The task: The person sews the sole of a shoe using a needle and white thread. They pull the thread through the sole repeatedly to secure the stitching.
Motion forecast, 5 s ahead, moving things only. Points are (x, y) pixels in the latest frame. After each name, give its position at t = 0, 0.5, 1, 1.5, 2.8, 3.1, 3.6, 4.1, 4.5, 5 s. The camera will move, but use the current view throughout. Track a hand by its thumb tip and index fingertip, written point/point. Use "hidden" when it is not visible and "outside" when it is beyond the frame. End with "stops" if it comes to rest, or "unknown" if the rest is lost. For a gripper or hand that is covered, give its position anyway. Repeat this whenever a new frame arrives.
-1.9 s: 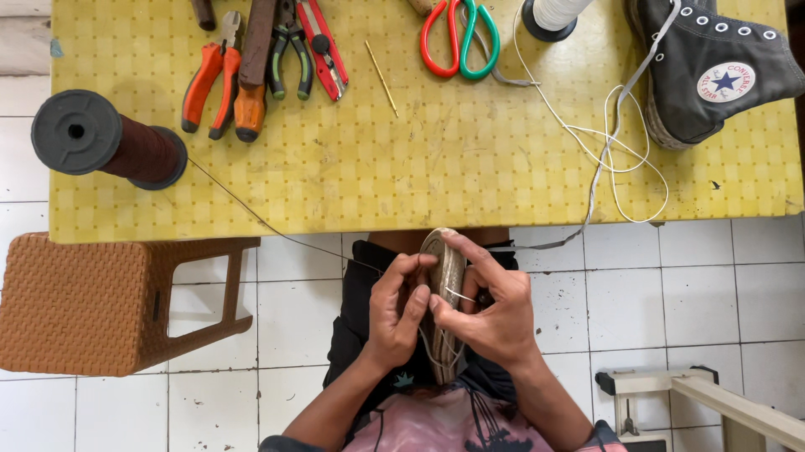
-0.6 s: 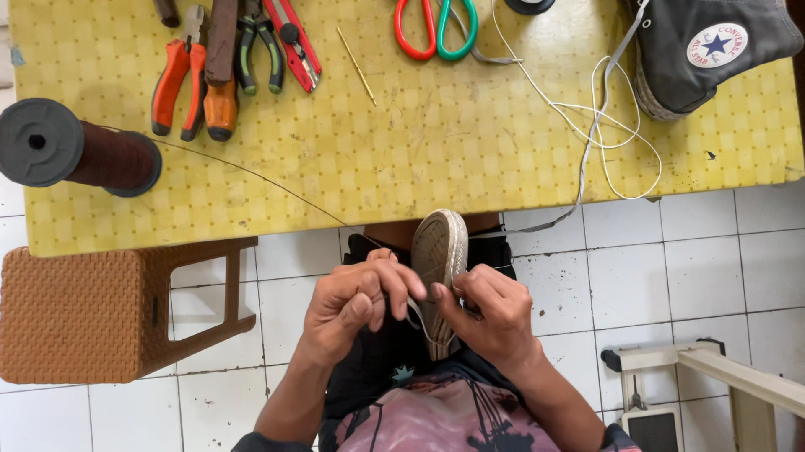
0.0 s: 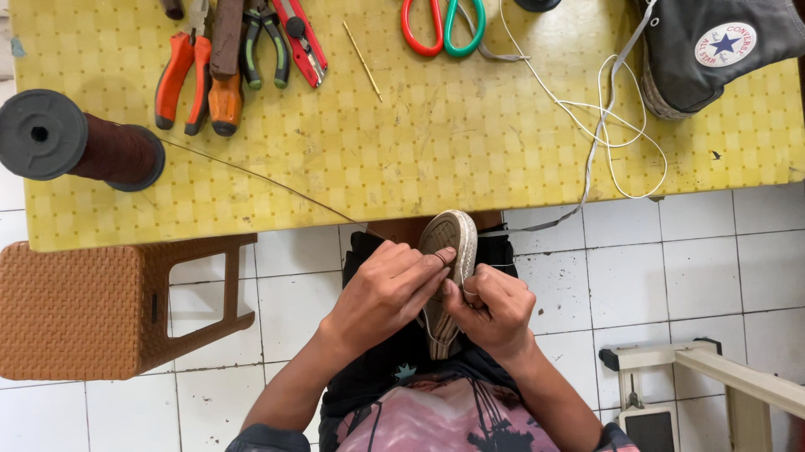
wooden-handled sewing awl: hidden (490, 297) (488, 292) (486, 286) (513, 281) (512, 278) (516, 270) (474, 267) (482, 269) (491, 271)
white thread: (470, 291) (476, 280) (496, 265) (488, 258) stops
brown thread: (289, 190) (293, 193) (290, 193) (290, 196) (287, 199) (288, 199) (285, 201) (283, 205) (287, 215) (291, 220)
left hand: (445, 268)/(441, 268) (453, 270)/(453, 263) (464, 286)/(443, 216) (470, 281)/(448, 215) (481, 283)/(452, 212) (482, 284)/(452, 215) (482, 292)/(449, 215) (448, 296)/(447, 291) (464, 271)/(466, 274) (484, 292)/(469, 278)
right hand: (449, 280)/(470, 303) (454, 275)/(479, 299) (531, 273)/(522, 240) (484, 287)/(478, 273) (490, 271)/(467, 256) (486, 267)/(466, 263) (491, 267)/(484, 243) (504, 271)/(512, 285) (498, 275)/(495, 281) (513, 267)/(490, 270)

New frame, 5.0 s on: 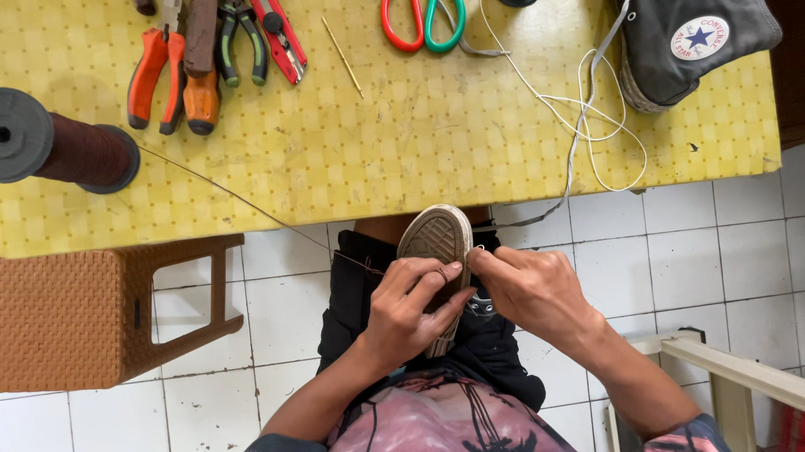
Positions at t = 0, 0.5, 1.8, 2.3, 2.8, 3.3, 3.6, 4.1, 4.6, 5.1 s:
wooden-handled sewing awl: (478, 266) (487, 267) hidden (512, 299) (518, 296) (514, 303) (511, 308) hidden hidden hidden
white thread: (479, 249) (479, 249) (484, 273) (485, 255) (483, 266) (514, 268) (495, 268) (476, 273) (486, 268) (471, 270)
left hand: (471, 287)/(456, 272) (466, 274)/(440, 294) (438, 266)/(436, 285) (442, 265)/(438, 285) (438, 262)/(434, 286) (433, 264)/(426, 285) (438, 262)/(426, 283) (355, 234)/(328, 269) (336, 273)/(362, 293) (444, 265)/(449, 258)
right hand: (499, 261)/(477, 265) (515, 267)/(498, 275) (494, 311)/(483, 260) (483, 269)/(514, 236) (484, 272)/(510, 248) (577, 288)/(577, 265) (469, 291)/(482, 247) (446, 273)/(493, 297) (437, 287)/(477, 260) (452, 274)/(469, 293)

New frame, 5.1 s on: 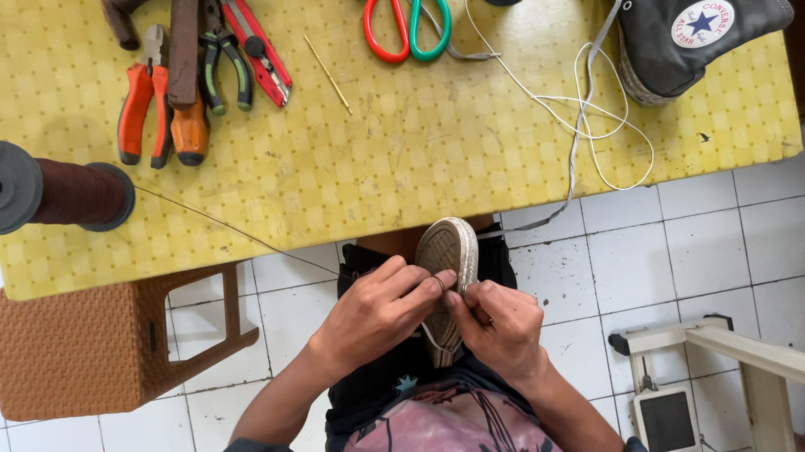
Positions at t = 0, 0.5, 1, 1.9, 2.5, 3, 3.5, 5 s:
wooden-handled sewing awl: hidden (487, 305) (489, 305) (493, 305) (499, 300) (504, 296) (500, 295) hidden
white thread: (470, 288) (472, 284) (494, 263) (488, 276) hidden hidden hidden hidden
left hand: (441, 286)/(446, 279) (433, 296)/(454, 277) (462, 312)/(431, 255) (464, 307)/(429, 225) (469, 309)/(432, 224) (473, 312)/(430, 226) (470, 317)/(429, 231) (491, 293)/(464, 314)
right hand: (451, 291)/(471, 310) (455, 284)/(477, 302) (523, 277)/(506, 261) (480, 305)/(475, 290) (487, 297)/(450, 262) (476, 285)/(459, 277) (479, 286)/(460, 274) (513, 281)/(485, 281)

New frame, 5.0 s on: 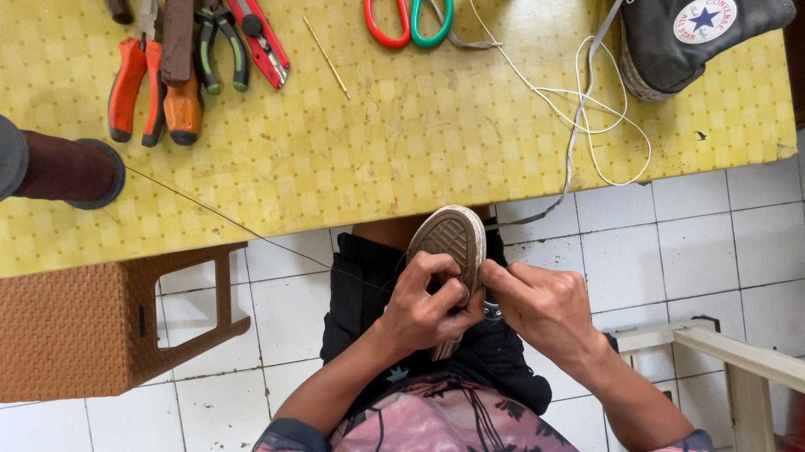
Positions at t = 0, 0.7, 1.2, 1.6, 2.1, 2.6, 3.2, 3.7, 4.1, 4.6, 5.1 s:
wooden-handled sewing awl: hidden (517, 308) (504, 313) (529, 342) (587, 302) hidden hidden hidden hidden hidden (520, 307)
white thread: hidden (493, 271) (475, 284) (487, 275) (531, 249) (477, 273) (469, 285) (492, 282) (489, 286) (485, 291) (498, 274)
brown thread: (262, 237) (264, 240) (265, 237) (264, 242) (263, 243) (268, 239) (240, 243) (255, 244) stops
left hand: (483, 283)/(456, 302) (455, 281)/(430, 288) (431, 269)/(425, 306) (431, 271)/(427, 303) (429, 277)/(419, 309) (430, 277)/(418, 295) (306, 243)/(295, 266) (427, 291)/(429, 278) (436, 282)/(448, 277) (429, 291)/(455, 274) (443, 299)/(434, 262)
right hand: (505, 272)/(477, 271) (540, 294)/(526, 300) (506, 290)/(496, 303) (477, 342)/(477, 298) (561, 273)/(592, 225) (450, 305)/(483, 264) (448, 287)/(486, 321) (441, 297)/(477, 275) (453, 287)/(467, 297) (455, 281)/(476, 299) (478, 314)/(476, 280)

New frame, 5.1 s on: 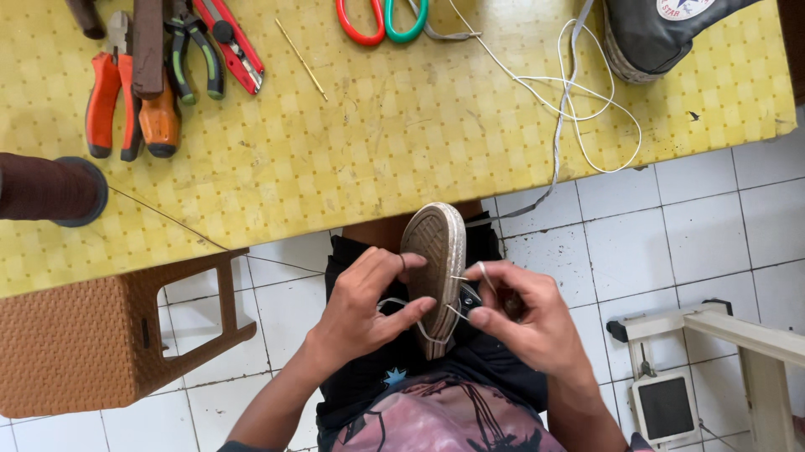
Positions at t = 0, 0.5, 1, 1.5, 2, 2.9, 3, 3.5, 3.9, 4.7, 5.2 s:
wooden-handled sewing awl: (512, 305) (488, 314) (481, 309) (484, 307) (483, 305) (489, 286) (489, 285) (478, 282) hidden hidden (524, 298)
white thread: (481, 275) (469, 259) stops
left hand: (432, 300)/(422, 263) (443, 301)/(407, 245) (448, 300)/(410, 222) (446, 301)/(408, 220) (451, 300)/(411, 222) (455, 306)/(405, 226) (455, 306)/(405, 227) (406, 281)/(408, 278) (434, 279)/(434, 279) (468, 302)/(445, 302) (462, 294)/(426, 315)
right hand: (469, 314)/(466, 279) (468, 311)/(460, 292) (468, 303)/(456, 288) (466, 298)/(455, 287) (472, 301)/(459, 285) (463, 278)/(435, 265) (459, 277)/(437, 267) (472, 278)/(464, 275) (472, 287)/(491, 292) (488, 280)/(458, 276) (555, 293)/(536, 299)

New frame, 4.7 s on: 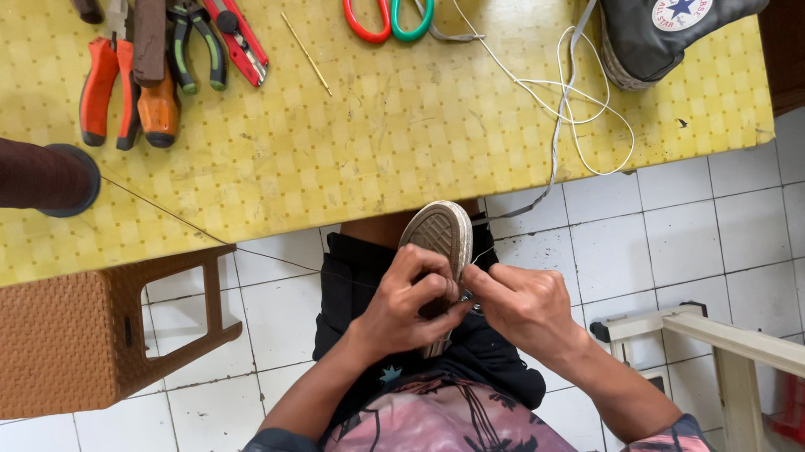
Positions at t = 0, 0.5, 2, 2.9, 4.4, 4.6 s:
white thread: (482, 254) (482, 254) (494, 273) (474, 279) (447, 294) (489, 274)
left hand: (470, 297)/(448, 297) (464, 289)/(428, 310) (414, 281)/(434, 268) (405, 285)/(415, 276) (417, 291)/(426, 282) (420, 290)/(425, 279)
right hand: (489, 276)/(460, 272) (555, 288)/(537, 294) (481, 310)/(472, 290) (453, 299)/(475, 269) (419, 301)/(445, 297) (417, 298)/(449, 306)

